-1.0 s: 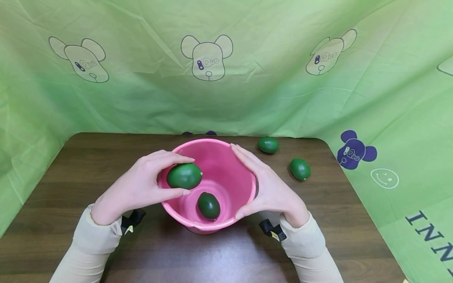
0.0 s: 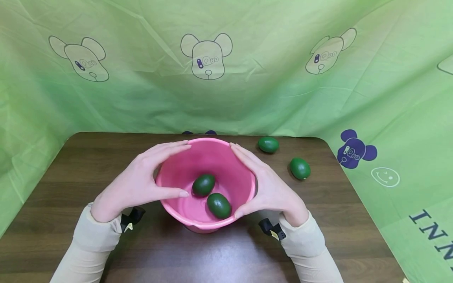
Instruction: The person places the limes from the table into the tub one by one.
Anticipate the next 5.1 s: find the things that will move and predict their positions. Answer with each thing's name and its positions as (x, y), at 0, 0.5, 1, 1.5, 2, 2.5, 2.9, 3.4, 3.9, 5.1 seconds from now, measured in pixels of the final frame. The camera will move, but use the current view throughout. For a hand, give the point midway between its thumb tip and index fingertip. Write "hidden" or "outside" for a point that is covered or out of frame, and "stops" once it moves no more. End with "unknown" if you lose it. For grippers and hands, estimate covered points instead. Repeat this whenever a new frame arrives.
left hand: (201, 170) (199, 168) (197, 172) (197, 178) (195, 182) (193, 180) stops

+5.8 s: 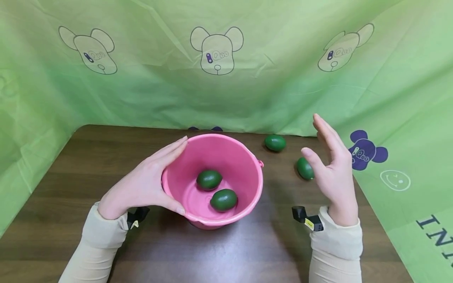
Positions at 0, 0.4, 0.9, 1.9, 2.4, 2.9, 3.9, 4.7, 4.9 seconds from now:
right hand: (320, 131) (324, 131) (323, 131) (335, 130) stops

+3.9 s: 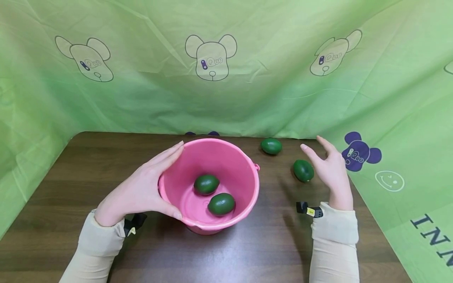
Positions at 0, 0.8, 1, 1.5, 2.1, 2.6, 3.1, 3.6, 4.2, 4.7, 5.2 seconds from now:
green lime: (303, 171) (303, 171) (303, 171) (303, 171) (302, 169) (301, 169) (300, 166) (300, 164) (301, 161) (302, 157) (303, 154)

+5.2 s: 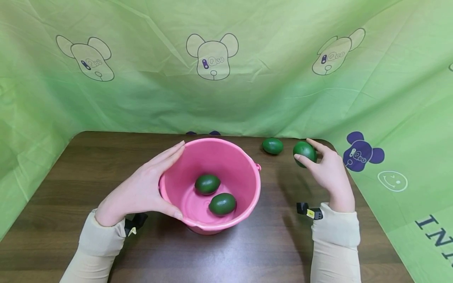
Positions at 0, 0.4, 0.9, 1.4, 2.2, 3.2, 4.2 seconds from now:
green lime: (305, 154) (305, 152) (305, 150) (303, 148) (305, 145) (309, 141) (311, 139)
right hand: (314, 146) (314, 144) (314, 143) (312, 142) (313, 140) (318, 137) (321, 137)

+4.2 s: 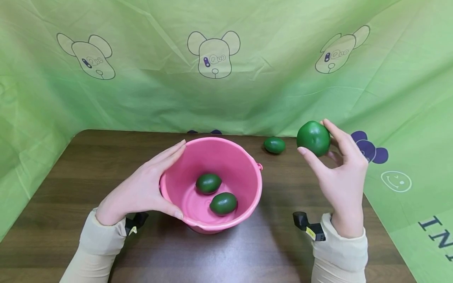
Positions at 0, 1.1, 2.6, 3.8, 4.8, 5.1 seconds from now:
green lime: (314, 138) (318, 138) (299, 147) (280, 153) (257, 162) (253, 164)
right hand: (324, 136) (328, 136) (310, 144) (291, 151) (266, 161) (262, 163)

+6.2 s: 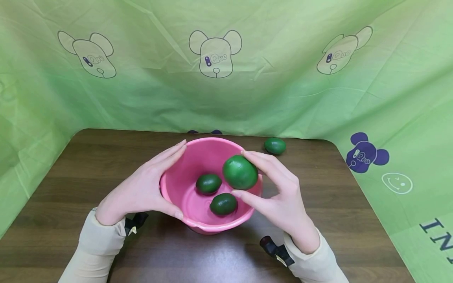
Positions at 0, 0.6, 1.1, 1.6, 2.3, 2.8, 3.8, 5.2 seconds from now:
green lime: (240, 172) (236, 175) (234, 177) (194, 199) stops
right hand: (250, 171) (246, 176) (243, 179) (243, 181) (245, 179) (247, 176) (252, 170) (271, 154)

